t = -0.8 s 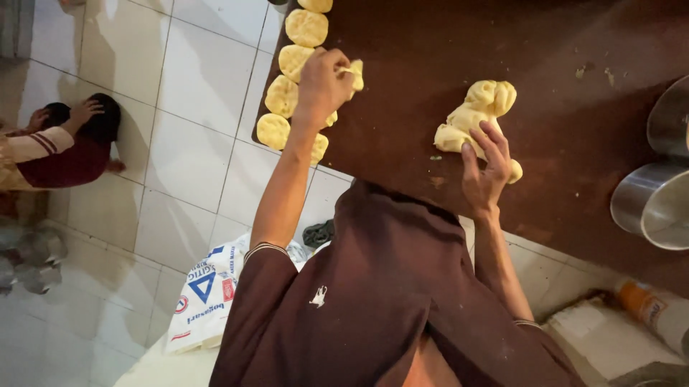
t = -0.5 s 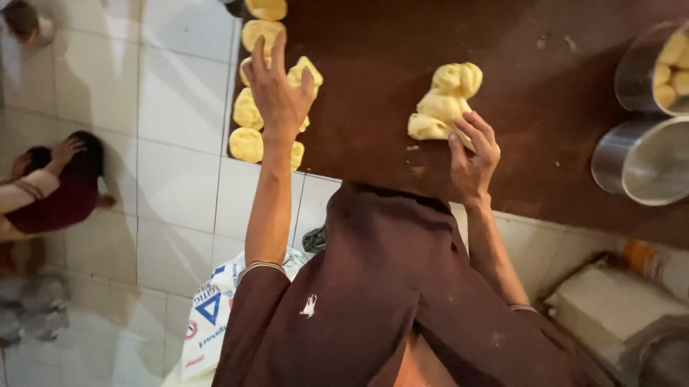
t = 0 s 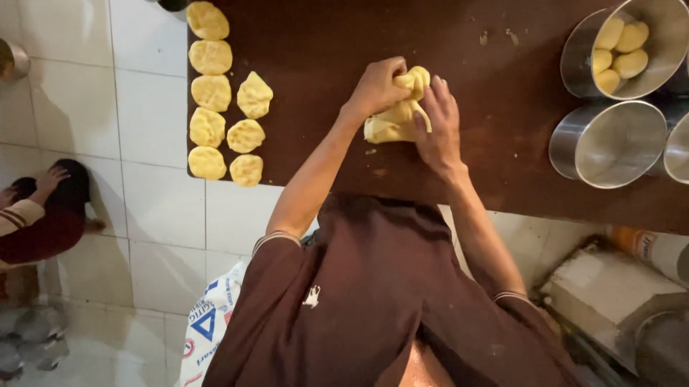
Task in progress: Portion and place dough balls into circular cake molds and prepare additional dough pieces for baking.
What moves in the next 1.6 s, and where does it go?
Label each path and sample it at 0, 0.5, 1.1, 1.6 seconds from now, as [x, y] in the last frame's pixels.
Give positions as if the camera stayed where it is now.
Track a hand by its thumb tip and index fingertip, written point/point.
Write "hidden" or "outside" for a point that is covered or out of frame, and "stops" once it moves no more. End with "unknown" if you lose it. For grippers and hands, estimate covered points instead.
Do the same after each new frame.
large yellow dough lump: [397, 114] [393, 103] [414, 127] [414, 127]
small round yellow dough piece: hidden [324, 42] [326, 106] [246, 63]
left hand: [408, 92]/[399, 80] [323, 37]/[322, 30] [334, 89]/[317, 88] [249, 87]/[221, 52]
right hand: [419, 115]/[426, 90] [397, 120]/[405, 84] [334, 114]/[333, 90] [271, 97]/[267, 72]

